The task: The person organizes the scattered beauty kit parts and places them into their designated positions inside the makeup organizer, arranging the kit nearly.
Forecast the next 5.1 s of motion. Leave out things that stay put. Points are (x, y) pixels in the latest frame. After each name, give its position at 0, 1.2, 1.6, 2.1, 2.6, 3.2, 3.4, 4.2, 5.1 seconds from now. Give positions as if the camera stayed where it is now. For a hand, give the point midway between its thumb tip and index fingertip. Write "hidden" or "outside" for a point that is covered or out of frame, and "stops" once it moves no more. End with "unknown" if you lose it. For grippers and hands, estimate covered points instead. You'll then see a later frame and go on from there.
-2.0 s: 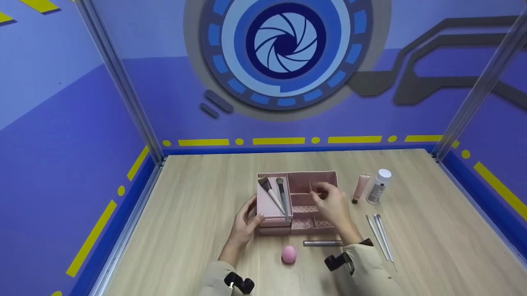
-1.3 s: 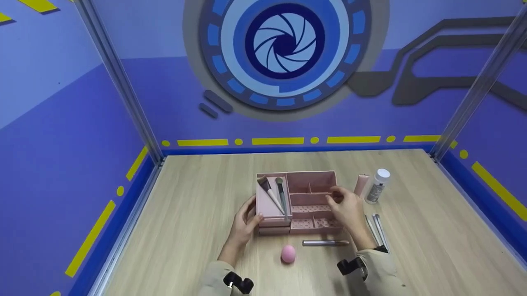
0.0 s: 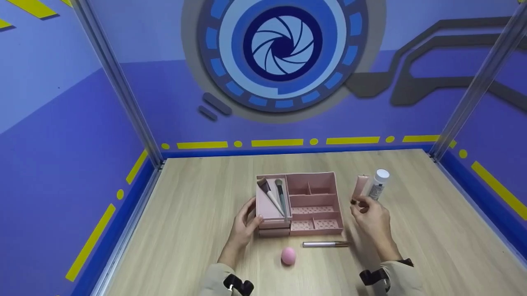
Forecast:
right hand: (356, 204) (365, 211) (367, 212) (370, 216) (376, 220) (385, 221) (388, 223) (389, 226) (387, 230)

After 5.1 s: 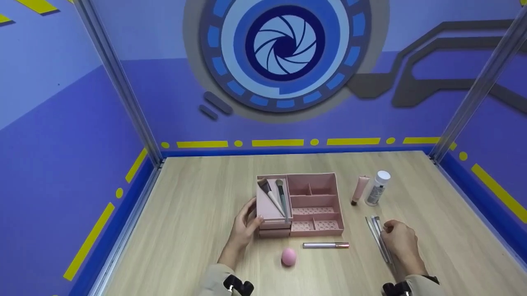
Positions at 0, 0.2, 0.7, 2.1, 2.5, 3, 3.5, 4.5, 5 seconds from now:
thin pale pink makeup brush with brown tip: (387, 241) (387, 241) (387, 241) (384, 236) (379, 233) (373, 226) (364, 219) (346, 211) (340, 208)
right hand: (388, 232) (387, 233) (386, 233) (383, 227) (378, 224) (371, 216) (360, 210) (342, 199) (335, 196)

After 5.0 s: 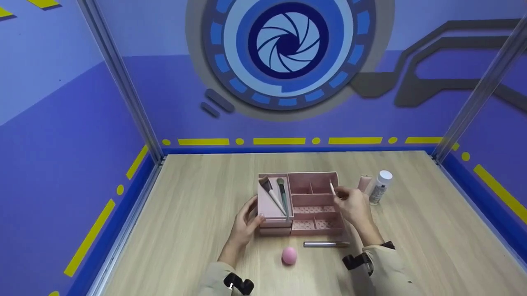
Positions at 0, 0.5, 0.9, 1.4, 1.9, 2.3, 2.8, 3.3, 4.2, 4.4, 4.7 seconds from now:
thin pale pink makeup brush with brown tip: (341, 207) (336, 205) (329, 204) (325, 203) (321, 203) (317, 203) (312, 202) (310, 202) (304, 202) stops
right hand: (337, 196) (332, 195) (326, 193) (322, 193) (317, 193) (314, 192) (310, 192) (307, 192) (301, 191) stops

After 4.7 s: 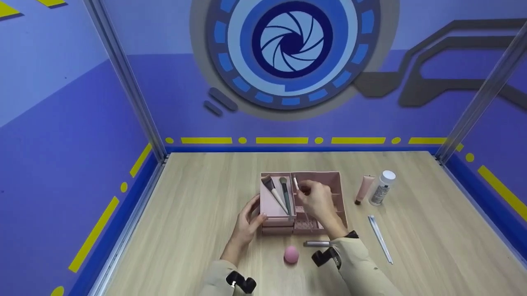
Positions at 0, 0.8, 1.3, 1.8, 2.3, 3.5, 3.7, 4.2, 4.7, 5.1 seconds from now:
thin pale pink makeup brush with brown tip: (303, 201) (297, 203) (293, 202) stops
right hand: (300, 191) (296, 191) (294, 190) (292, 190) (293, 190) (312, 192) (316, 192) (328, 195) (339, 198) (350, 201)

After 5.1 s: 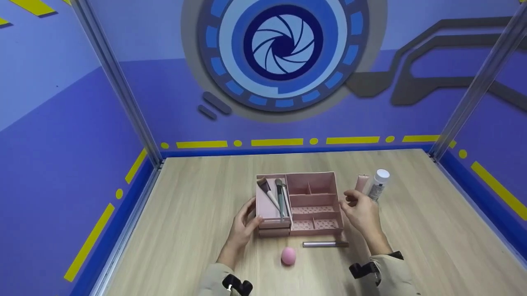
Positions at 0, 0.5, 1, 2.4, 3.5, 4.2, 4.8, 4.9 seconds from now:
thin light blue makeup brush: (377, 237) (377, 237) (377, 237) (377, 237) (378, 239) (377, 234) (369, 222) (368, 220)
right hand: (345, 200) (354, 204) (363, 207) (378, 224) (377, 229) (375, 223) (366, 212) (365, 211)

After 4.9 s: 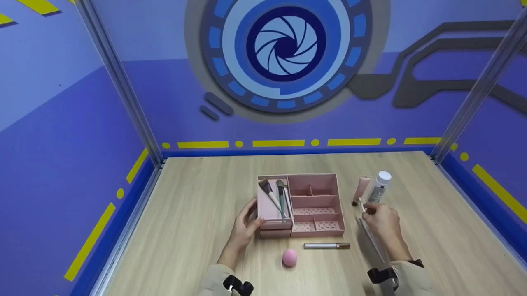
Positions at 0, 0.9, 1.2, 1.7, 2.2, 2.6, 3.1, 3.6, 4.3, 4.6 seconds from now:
thin light blue makeup brush: (370, 222) (356, 211) (351, 208) (341, 204) (331, 201) (325, 200) (320, 198) (314, 197) (307, 195) (303, 195)
right hand: (366, 213) (352, 202) (346, 199) (337, 194) (327, 191) (322, 190) (317, 188) (311, 187) (304, 186) (300, 185)

